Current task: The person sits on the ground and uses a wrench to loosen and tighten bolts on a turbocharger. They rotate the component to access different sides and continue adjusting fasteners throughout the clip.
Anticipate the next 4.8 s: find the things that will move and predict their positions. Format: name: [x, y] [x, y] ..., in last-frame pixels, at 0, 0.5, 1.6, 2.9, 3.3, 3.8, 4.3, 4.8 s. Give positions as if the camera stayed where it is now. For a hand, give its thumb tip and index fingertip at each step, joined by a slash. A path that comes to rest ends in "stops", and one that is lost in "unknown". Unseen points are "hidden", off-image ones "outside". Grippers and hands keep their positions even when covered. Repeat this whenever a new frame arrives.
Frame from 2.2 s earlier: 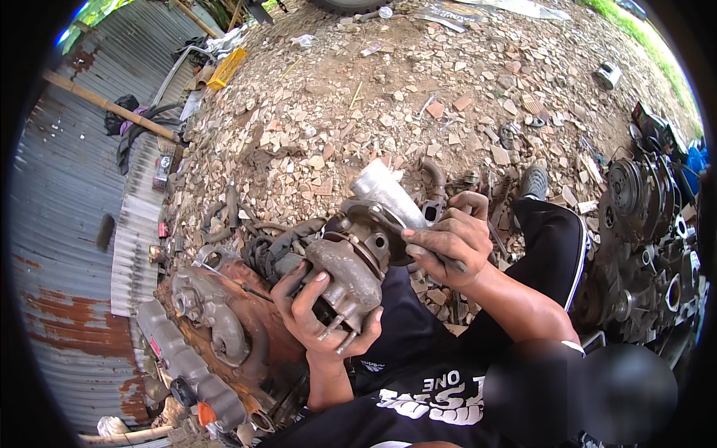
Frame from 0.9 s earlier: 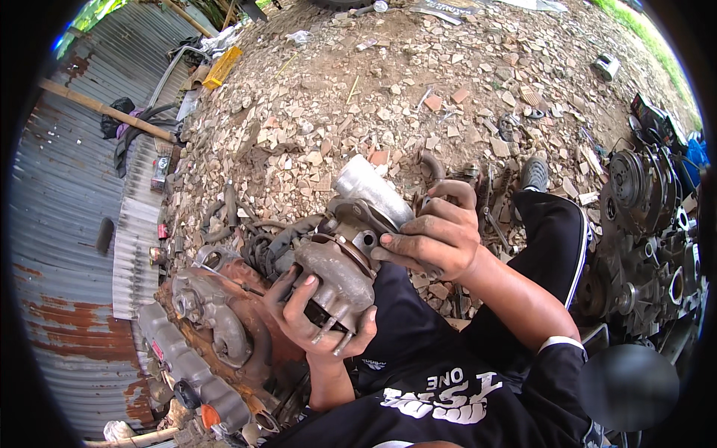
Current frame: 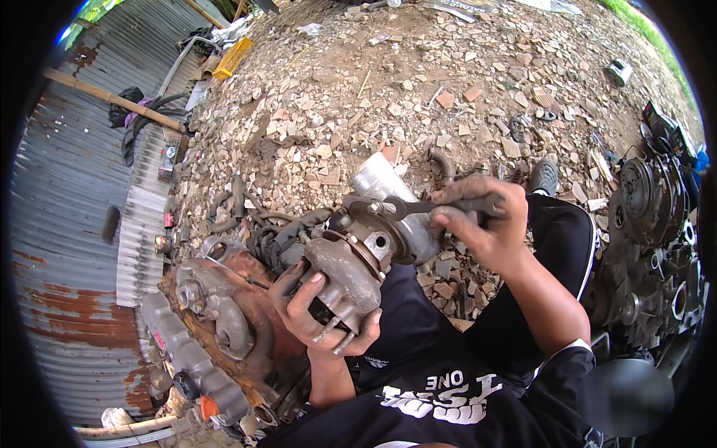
metal turbocharger: [363, 246] [355, 246] [379, 243] [360, 245] [379, 244] [370, 243] [363, 244] [349, 241]
dark open-end wrench: [443, 207] [410, 248] [452, 156] [419, 215] [411, 159] [433, 241] [409, 246] [412, 231]
left hand: [386, 312]/[320, 276] [373, 309]/[310, 276] [397, 308]/[345, 272] [379, 303]/[330, 274] [394, 306]/[346, 273] [388, 306]/[338, 274] [386, 307]/[328, 275] [370, 305]/[312, 271]
right hand: [431, 216]/[438, 201] [401, 261]/[408, 249] [446, 156]/[456, 148] [404, 222]/[419, 211] [402, 143]/[418, 148] [418, 261]/[438, 240] [404, 255]/[424, 263] [395, 248]/[416, 229]

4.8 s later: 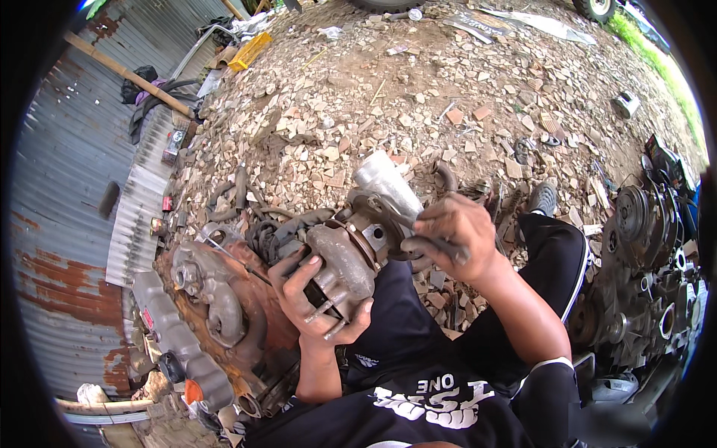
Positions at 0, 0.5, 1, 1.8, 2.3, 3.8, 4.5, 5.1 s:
metal turbocharger: [358, 235] [374, 241] [366, 240] [351, 239] [352, 239] [376, 237] [377, 240] [357, 240]
dark open-end wrench: [419, 231] [400, 156] [433, 232] [393, 244] [403, 210] [416, 245] [406, 160] [427, 240]
left hand: [372, 300]/[320, 260] [379, 303]/[334, 261] [380, 306]/[321, 262] [364, 303]/[306, 262] [363, 304]/[308, 264] [387, 304]/[334, 260] [385, 307]/[329, 262] [375, 309]/[315, 263]
right hand: [401, 246]/[424, 228] [386, 155]/[410, 152] [415, 249]/[433, 220] [390, 262]/[395, 257] [391, 221]/[403, 201] [404, 265]/[421, 257] [404, 147]/[414, 156] [413, 262]/[438, 243]

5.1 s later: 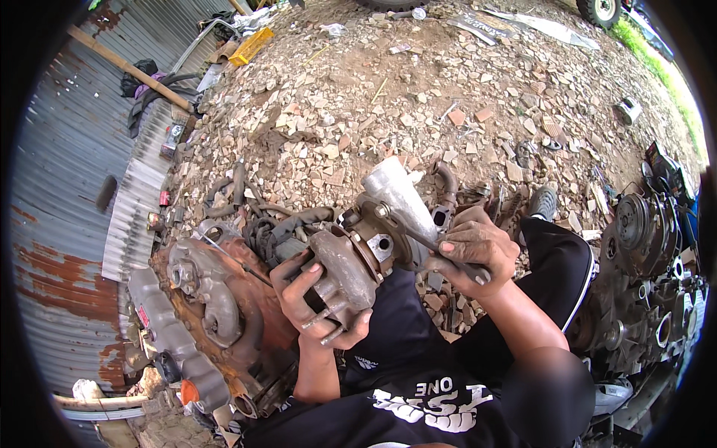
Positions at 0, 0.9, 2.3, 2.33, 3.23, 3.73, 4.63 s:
metal turbocharger: [362, 244] [360, 242] [372, 242] [371, 243] [369, 240] [381, 243] [369, 241]
dark open-end wrench: [434, 246] [403, 247] [437, 242] [434, 244] [421, 242] [456, 202] [426, 238]
left hand: [378, 314]/[319, 267] [373, 308]/[336, 275] [381, 302]/[355, 279] [381, 302]/[354, 279] [378, 302]/[350, 284] [388, 303]/[366, 286] [378, 300]/[355, 286]
right hand: [418, 267]/[445, 250] [393, 263]/[410, 261] [419, 257]/[444, 243] [416, 262]/[441, 247] [402, 250]/[429, 248] [441, 193]/[463, 188] [407, 244]/[433, 241]

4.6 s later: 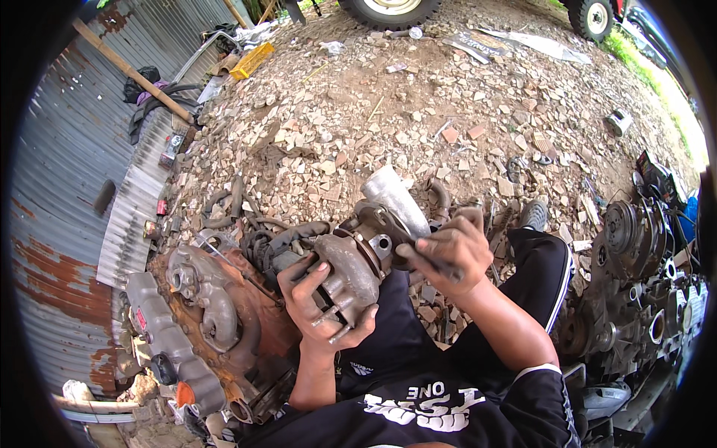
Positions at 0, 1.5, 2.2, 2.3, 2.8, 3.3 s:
metal turbocharger: [364, 246] [394, 252] [371, 250] [366, 251] [354, 250] [356, 251]
dark open-end wrench: [417, 243] [361, 177] [449, 191] [432, 236] [388, 254] [398, 252]
left hand: [373, 303]/[352, 287] [399, 304]/[379, 274] [383, 312]/[341, 271] [379, 312]/[335, 270] [364, 307]/[318, 271] [369, 309]/[327, 273]
right hand: [400, 249]/[423, 246] [364, 190]/[372, 177] [448, 201]/[450, 198] [419, 251]/[426, 243] [391, 287]/[382, 283] [391, 264]/[389, 249]

